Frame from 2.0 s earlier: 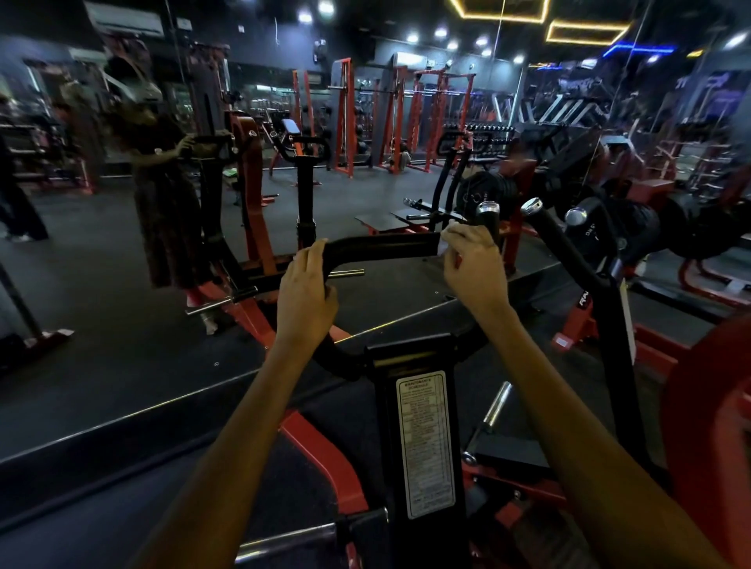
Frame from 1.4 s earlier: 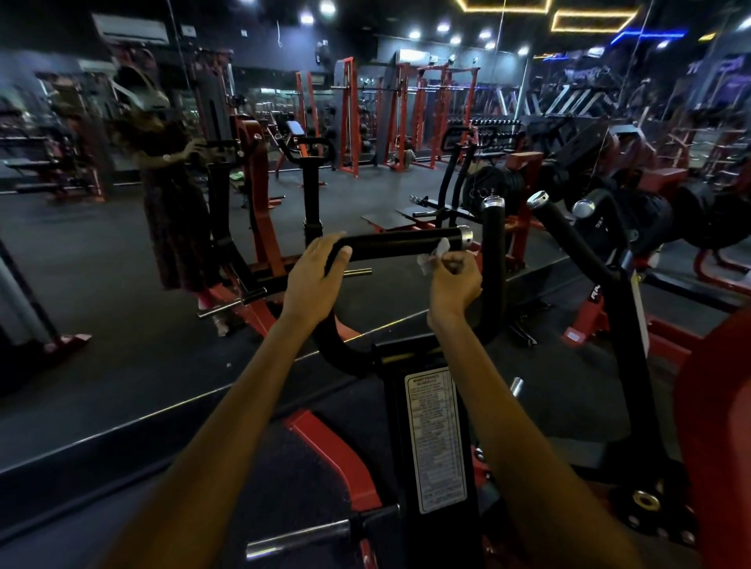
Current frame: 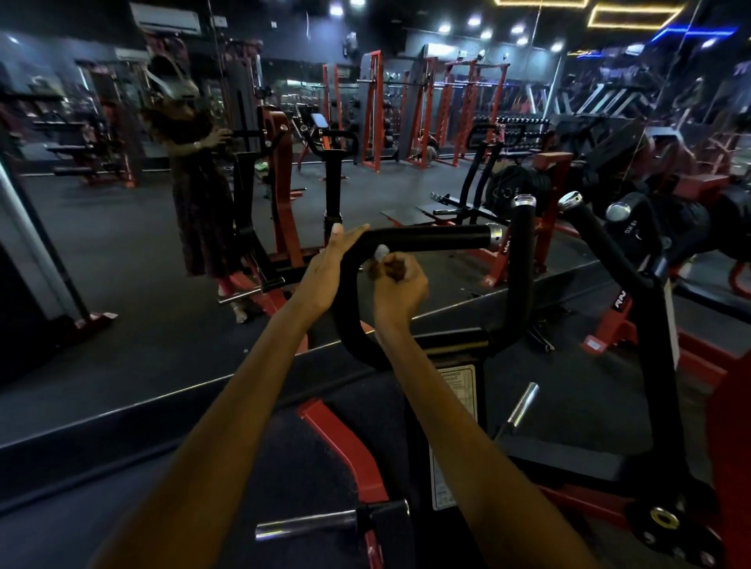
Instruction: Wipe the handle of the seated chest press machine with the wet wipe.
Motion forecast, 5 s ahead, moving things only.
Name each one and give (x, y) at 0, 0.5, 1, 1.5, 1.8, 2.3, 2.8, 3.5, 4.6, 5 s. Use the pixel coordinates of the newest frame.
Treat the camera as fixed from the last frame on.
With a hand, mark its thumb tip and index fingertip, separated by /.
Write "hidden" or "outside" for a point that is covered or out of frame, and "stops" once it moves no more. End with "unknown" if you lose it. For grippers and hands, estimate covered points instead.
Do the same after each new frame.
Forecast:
small white wet wipe: (380, 255) (348, 274) (332, 295) (354, 344) (387, 371) (375, 336) (399, 349) (405, 348) (472, 329) (448, 328)
left hand: (337, 225)/(368, 225) (393, 223)/(390, 235) (396, 228)/(400, 232) (394, 225)/(399, 226) (392, 227)/(395, 231) (391, 226)/(393, 234) (382, 239)/(374, 222) (354, 288)/(353, 235) (403, 330)/(391, 344) (401, 332)/(390, 350)
right hand: (379, 254)/(379, 260) (367, 278)/(361, 268) (343, 315)/(335, 302) (374, 359)/(362, 354) (394, 361)/(382, 367) (387, 327)/(377, 324) (402, 337)/(394, 343) (418, 350)/(407, 344) (474, 330)/(465, 323) (458, 327)/(453, 321)

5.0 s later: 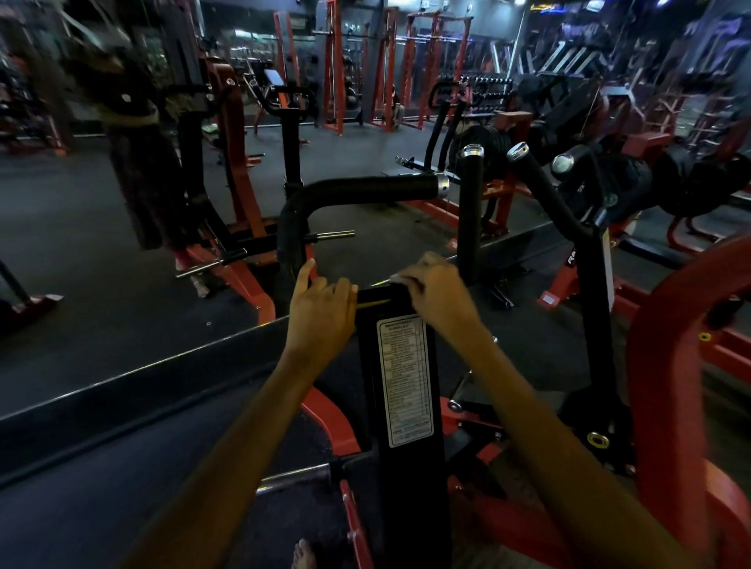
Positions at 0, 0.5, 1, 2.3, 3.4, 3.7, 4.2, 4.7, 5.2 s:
small white wet wipe: (399, 279) (449, 273) (464, 265) (459, 263) (479, 152) (465, 184) (471, 160) (464, 220) (482, 184)
left hand: (351, 284)/(342, 303) (412, 268)/(399, 264) (429, 281)/(404, 285) (450, 297)/(424, 276) (458, 303)/(424, 274) (455, 300)/(423, 274) stops
right hand: (408, 277)/(404, 272) (450, 274)/(451, 274) (462, 267)/(460, 271) (463, 261)/(460, 257) (485, 154)/(477, 149) (477, 184)/(466, 179) (486, 165)/(477, 163) (475, 219)/(468, 214) (491, 183)/(485, 182)

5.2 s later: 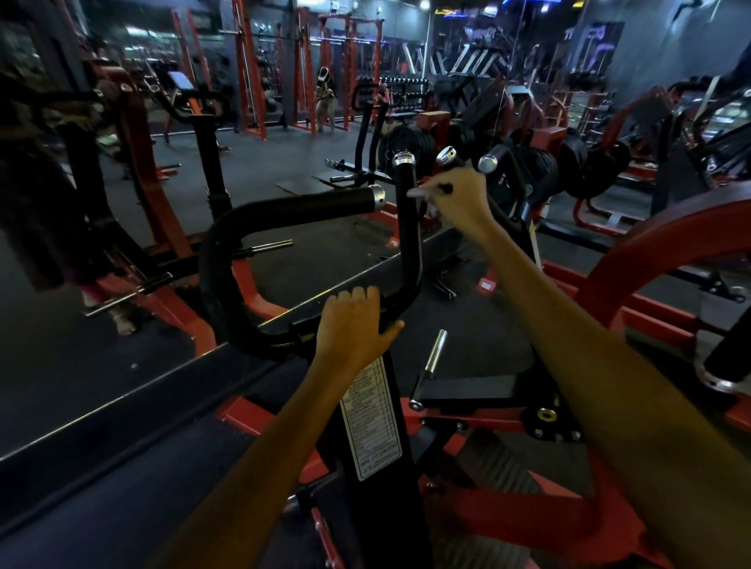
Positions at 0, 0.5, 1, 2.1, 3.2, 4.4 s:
small white wet wipe: (418, 192) (400, 203) (396, 260) (409, 173) (424, 240) (397, 243)
right hand: (426, 191)/(421, 190) (407, 204)/(400, 202) (402, 265)/(400, 258) (426, 183)/(416, 172) (423, 248)/(422, 238) (406, 245)/(401, 239)

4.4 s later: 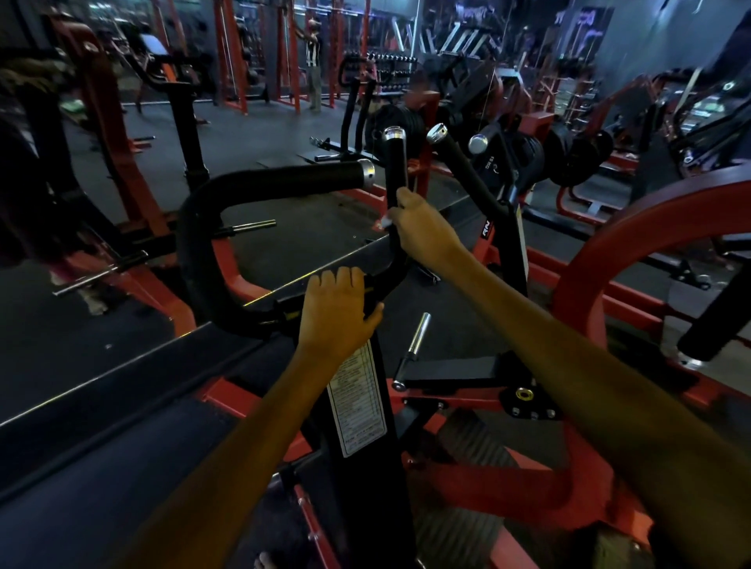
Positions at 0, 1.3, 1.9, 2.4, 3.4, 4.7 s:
small white wet wipe: (386, 222) (375, 269) (379, 283) (375, 274) (393, 294) (382, 272)
left hand: (381, 297)/(351, 275) (376, 319)/(340, 267) (373, 324)/(336, 276) stops
right hand: (395, 223)/(390, 217) (379, 270)/(382, 271) (380, 269)/(389, 284) (384, 263)/(386, 273) (398, 286)/(402, 294) (389, 288)/(384, 271)

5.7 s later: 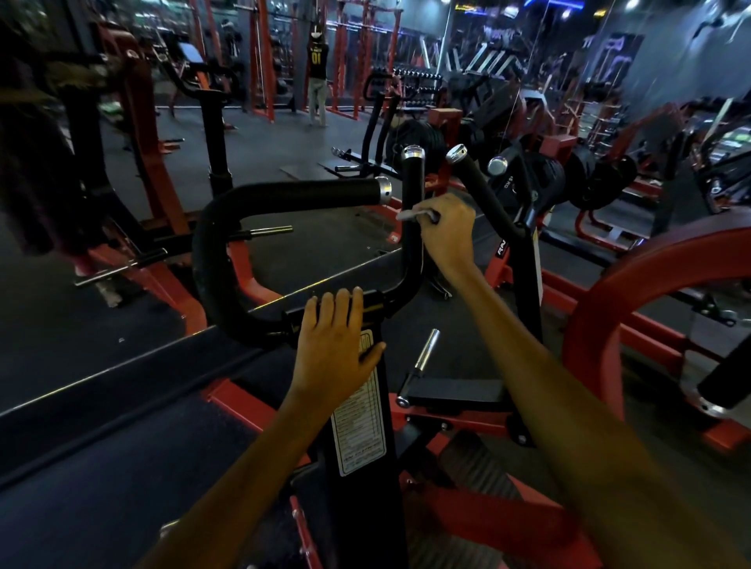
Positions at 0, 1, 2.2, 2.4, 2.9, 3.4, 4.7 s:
small white wet wipe: (410, 215) (410, 146) (403, 260) (396, 280) (393, 260) (333, 185) (298, 180)
left hand: (378, 338)/(346, 290) (378, 342)/(346, 294) (378, 343)/(345, 293) (379, 344)/(346, 292) (361, 320)/(326, 276) (326, 328)/(280, 333) (326, 351)/(284, 319)
right hand: (426, 215)/(418, 211) (424, 143)/(415, 142) (417, 256)/(402, 258) (403, 280)/(395, 278) (393, 252)/(392, 256) (346, 184)/(339, 183) (311, 178)/(304, 178)

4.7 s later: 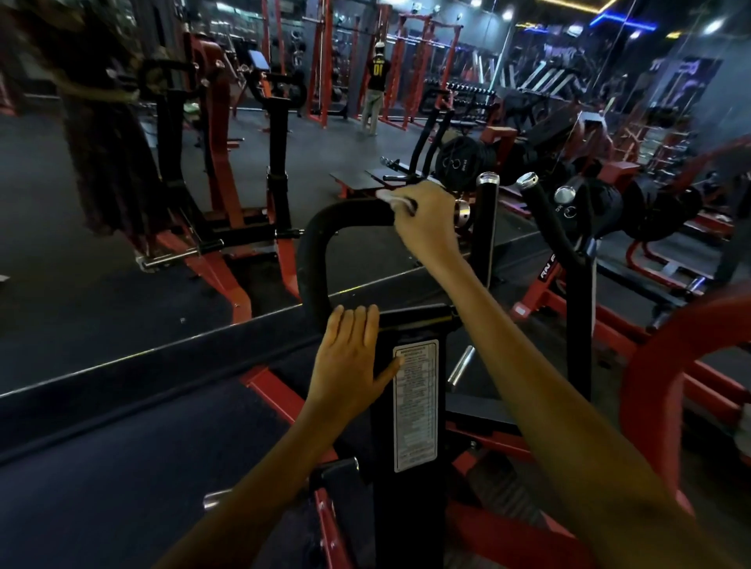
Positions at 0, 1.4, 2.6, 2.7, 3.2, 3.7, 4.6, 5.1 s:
small white wet wipe: (393, 199) (299, 251) (434, 195) (411, 193) (310, 221) (459, 215) (316, 270) (320, 326)
left hand: (399, 354)/(361, 320) (389, 361)/(353, 317) (379, 347)/(352, 312) (366, 326)/(340, 293) (271, 218)/(305, 228) (356, 193)/(380, 195) (356, 195)/(371, 201) (354, 207)/(353, 202)
right hand: (406, 198)/(397, 198) (318, 247)/(306, 244) (445, 191)/(434, 189) (425, 186)/(416, 189) (329, 227)/(316, 220) (453, 228)/(460, 221) (332, 282)/(325, 275) (334, 336)/(322, 326)

